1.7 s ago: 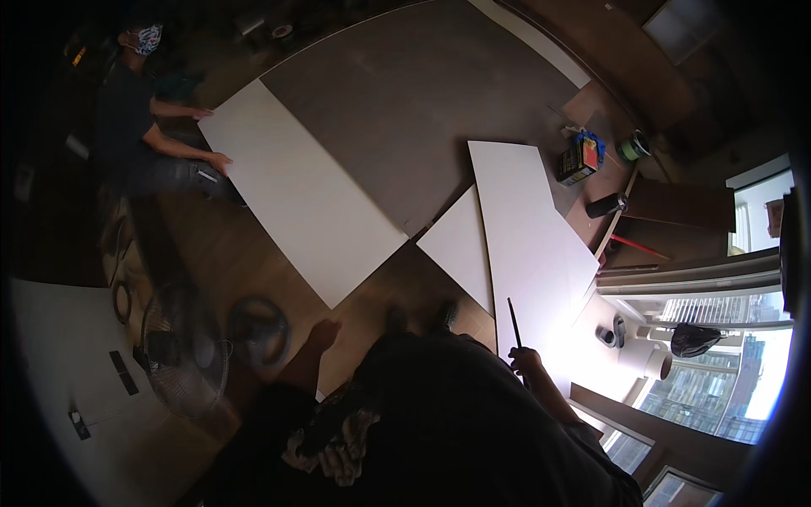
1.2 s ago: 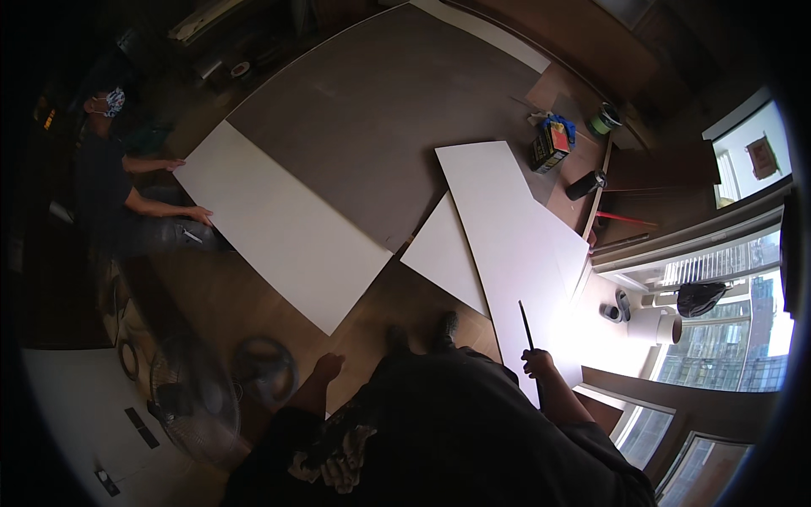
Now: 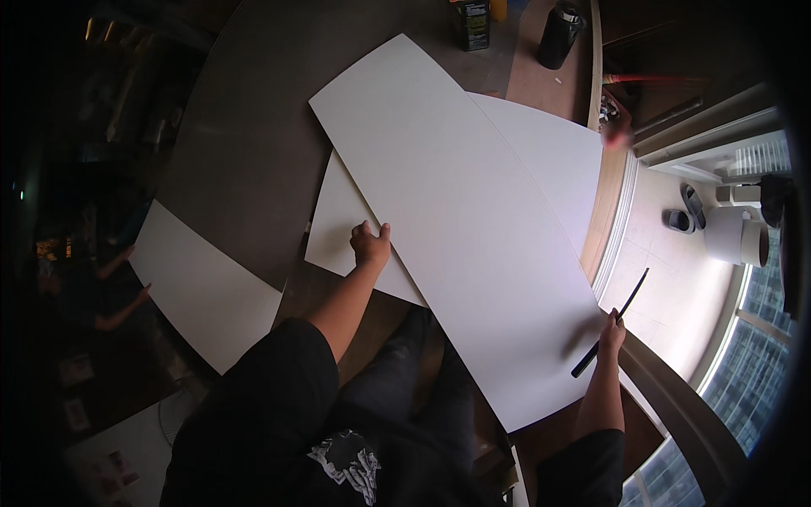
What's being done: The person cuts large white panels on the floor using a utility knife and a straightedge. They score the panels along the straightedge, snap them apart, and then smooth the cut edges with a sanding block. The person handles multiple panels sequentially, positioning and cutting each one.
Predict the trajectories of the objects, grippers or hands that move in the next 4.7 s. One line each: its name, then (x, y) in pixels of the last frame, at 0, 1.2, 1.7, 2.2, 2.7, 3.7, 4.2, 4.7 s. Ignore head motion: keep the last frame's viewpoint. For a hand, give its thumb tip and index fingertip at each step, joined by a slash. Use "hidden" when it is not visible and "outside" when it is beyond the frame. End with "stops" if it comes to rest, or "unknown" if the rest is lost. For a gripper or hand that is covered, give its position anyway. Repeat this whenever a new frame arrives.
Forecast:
long white panel: (466, 228) (481, 226) (479, 230) (473, 238) (475, 238) (471, 237) (476, 239) (484, 242)
metal file with black handle: (613, 323) (602, 362) (591, 373) (583, 387) (585, 389) (592, 385) (598, 356) (576, 308)
right hand: (613, 308)/(609, 312) (602, 352)/(596, 354) (592, 363)/(585, 367) (582, 378)/(576, 382) (584, 378)/(578, 380) (592, 373)/(593, 368) (593, 350)/(599, 340) (572, 298)/(582, 289)

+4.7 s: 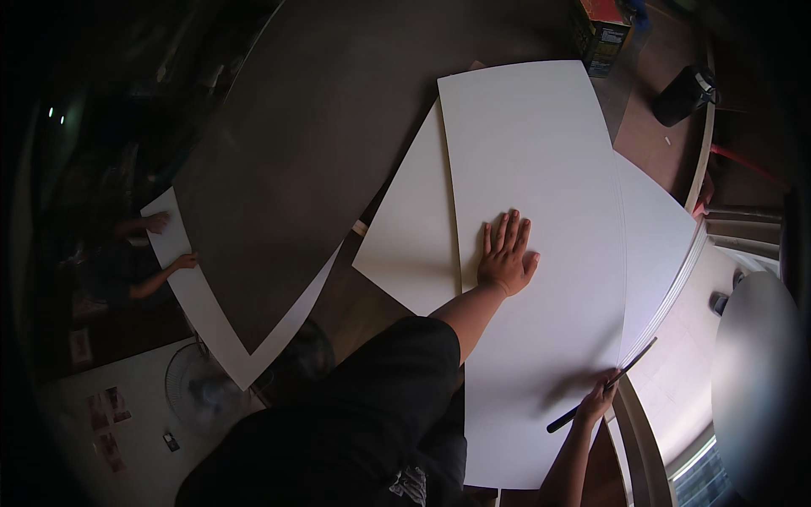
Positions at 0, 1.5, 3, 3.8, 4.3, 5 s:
metal file with black handle: (606, 387) (605, 385) (468, 486) (451, 469) (457, 467) (459, 467)
left hand: (534, 254)/(525, 220) (538, 257)/(529, 222) (566, 330)/(589, 307) (577, 321)/(599, 291) (577, 322)/(599, 290) (577, 315)/(598, 286)
right hand: (606, 377)/(618, 369) (605, 376)/(619, 368) (467, 490)/(461, 481) (452, 472)/(446, 470) (457, 471)/(451, 468) (459, 473)/(452, 472)

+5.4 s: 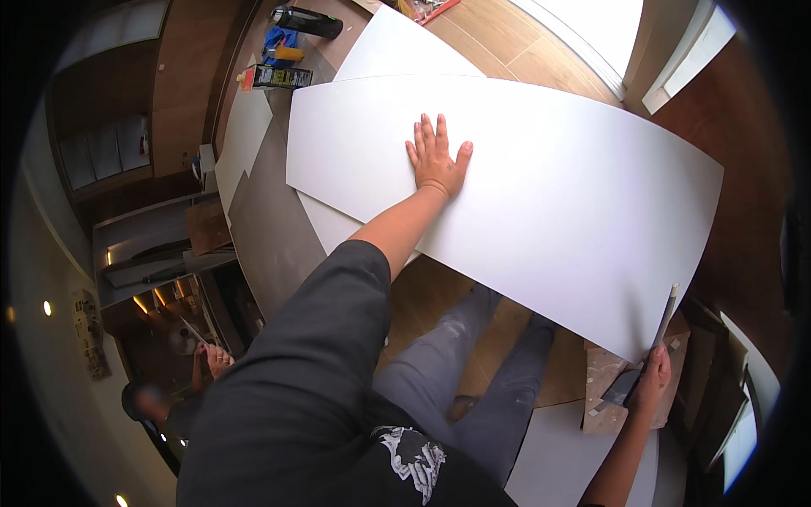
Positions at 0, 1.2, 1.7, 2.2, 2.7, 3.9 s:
metal file with black handle: (656, 345) (626, 317) (621, 337) (627, 335) (628, 306) (604, 362)
left hand: (469, 145)/(436, 116) (498, 140)/(475, 106) (477, 126)/(450, 94) (487, 129)/(460, 96) (494, 128)/(467, 97) (484, 129)/(459, 95)
right hand: (659, 345)/(647, 343) (634, 313)/(619, 325) (620, 338)/(619, 355) (622, 332)/(619, 349) (616, 295)/(618, 308) (606, 362)/(605, 374)

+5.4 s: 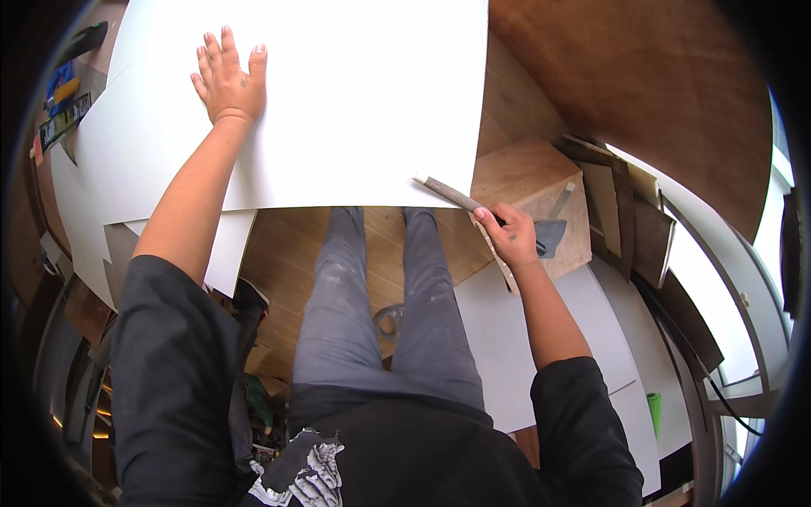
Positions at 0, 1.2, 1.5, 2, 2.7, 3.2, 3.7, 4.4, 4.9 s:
metal file with black handle: (475, 208) (479, 183) (476, 133) (485, 68) (504, 87) (501, 14) outside (503, 18) outside
right hand: (477, 213)/(490, 223) (481, 190)/(494, 208) (483, 147)/(491, 169) (493, 79)/(499, 110) (505, 79)/(507, 101) (504, 19)/(511, 53) outside/(511, 27) (503, 12)/(510, 44) outside/(509, 8)

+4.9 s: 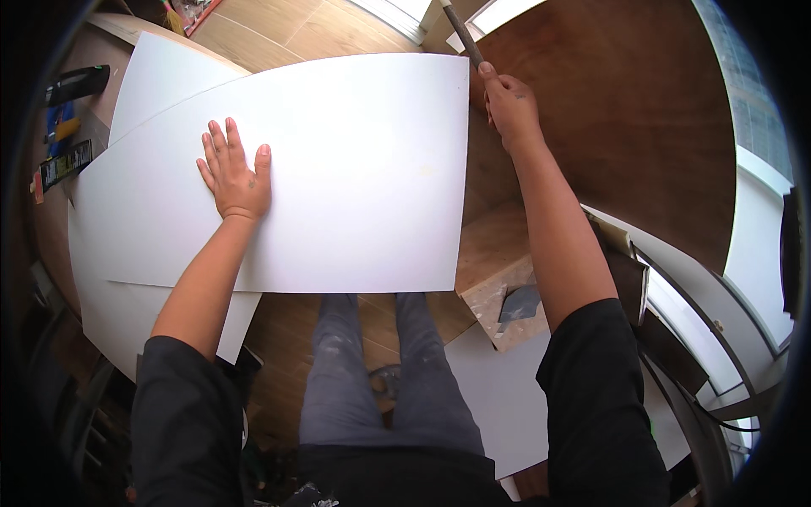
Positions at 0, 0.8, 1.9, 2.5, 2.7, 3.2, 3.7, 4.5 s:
metal file with black handle: (482, 66) (477, 78) (481, 55) (501, 97) (476, 174) (467, 96) (467, 90) (519, 308)
right hand: (478, 70)/(486, 99) (468, 84)/(464, 56) (476, 69)/(453, 55) (493, 101)/(496, 124) (476, 173)/(491, 196) (472, 102)/(473, 131) (472, 96)/(478, 130) (513, 303)/(515, 306)

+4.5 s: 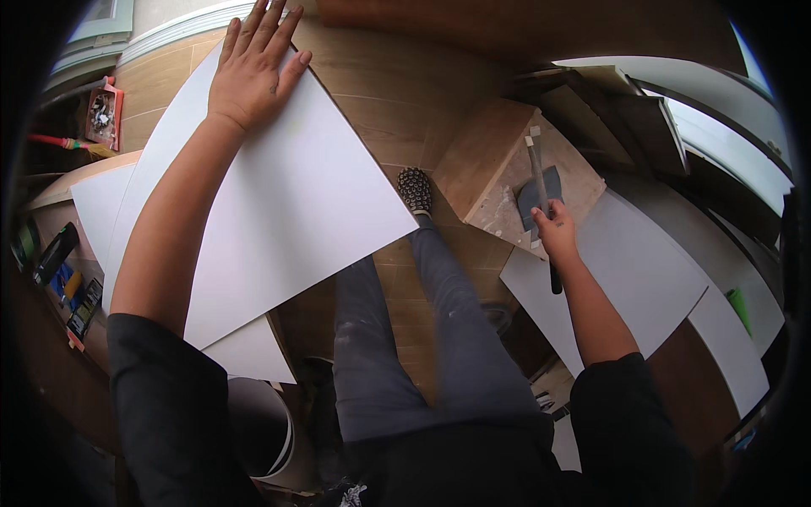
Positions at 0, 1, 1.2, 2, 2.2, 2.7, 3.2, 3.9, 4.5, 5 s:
metal file with black handle: (545, 209) (572, 207) stops
flat metal strip with taped tip: (531, 162) (531, 162) (530, 164) (538, 177) (535, 192) (551, 204) (476, 116) (270, 3) (352, 130) (287, 19)
dark gray sandpaper sheet: (537, 198) (537, 198) (537, 198) (544, 214) (518, 199) (509, 191) stops
left hand: (308, 54)/(301, 5) (310, 115)/(330, 71) (254, 27)/outside (441, 298)/(442, 281) (436, 302)/(434, 289) (463, 253)/(450, 258) (194, 129)/(165, 107) (197, 127)/(167, 111) unknown
right hand: (535, 206)/(541, 208) (534, 233)/(546, 226) (528, 232)/(541, 226) (516, 233)/(521, 239) (522, 235)/(523, 239) (545, 234)/(548, 237) (482, 162)/(473, 151) (305, 18)/(292, 18) (386, 90)/(360, 82) (321, 24)/(311, 22)

